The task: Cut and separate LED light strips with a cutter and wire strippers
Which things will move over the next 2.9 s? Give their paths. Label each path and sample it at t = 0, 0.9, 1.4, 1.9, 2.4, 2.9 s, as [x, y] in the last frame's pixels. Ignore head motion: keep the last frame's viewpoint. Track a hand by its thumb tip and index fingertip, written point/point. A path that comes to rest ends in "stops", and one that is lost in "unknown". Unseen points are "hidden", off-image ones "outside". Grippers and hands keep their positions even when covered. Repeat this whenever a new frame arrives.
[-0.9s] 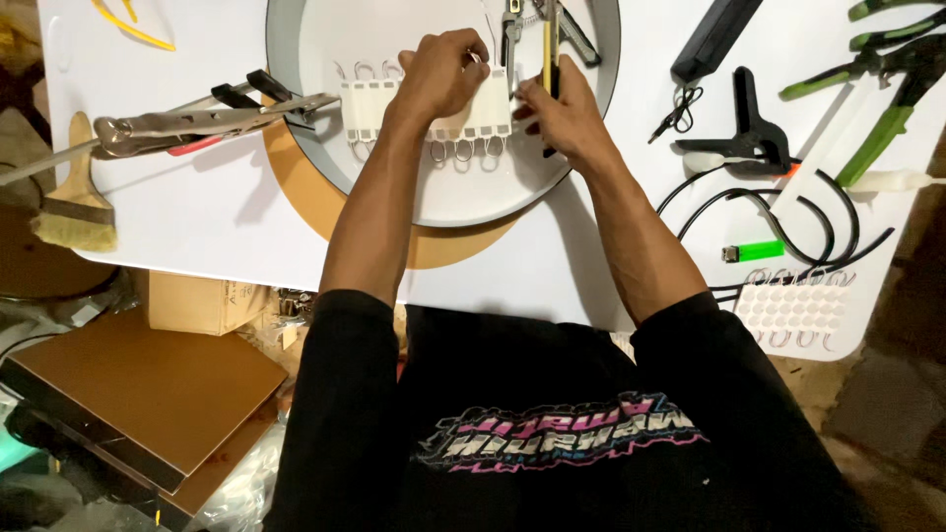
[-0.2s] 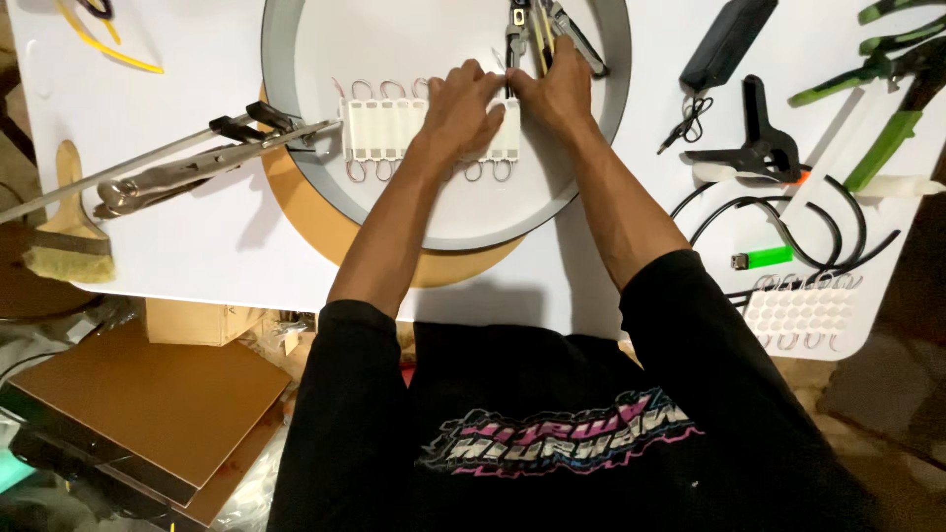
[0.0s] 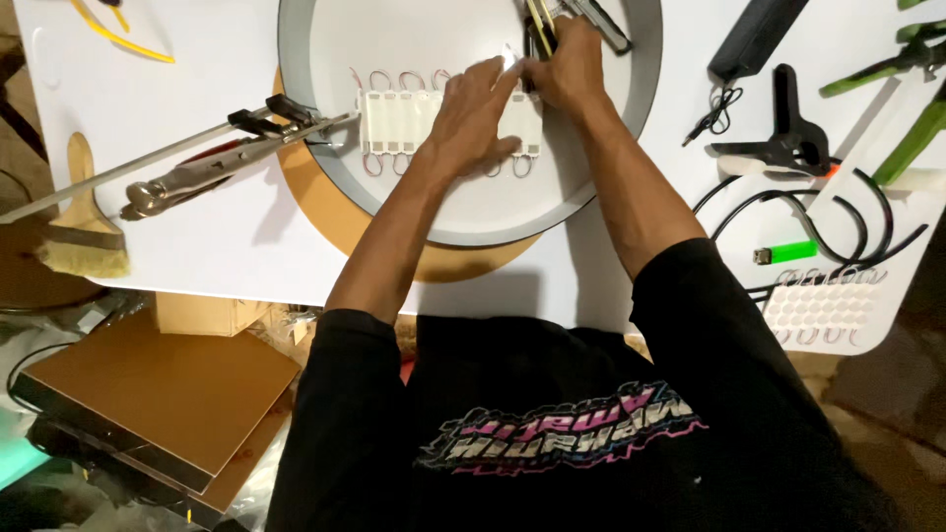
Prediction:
yellow utility knife: [542, 33] [546, 111] stops
right hand: [522, 60]/[543, 50] [551, 151]/[552, 106] [543, 159]/[543, 111] [545, 160]/[545, 113] [540, 155]/[544, 113] [539, 154]/[543, 111]

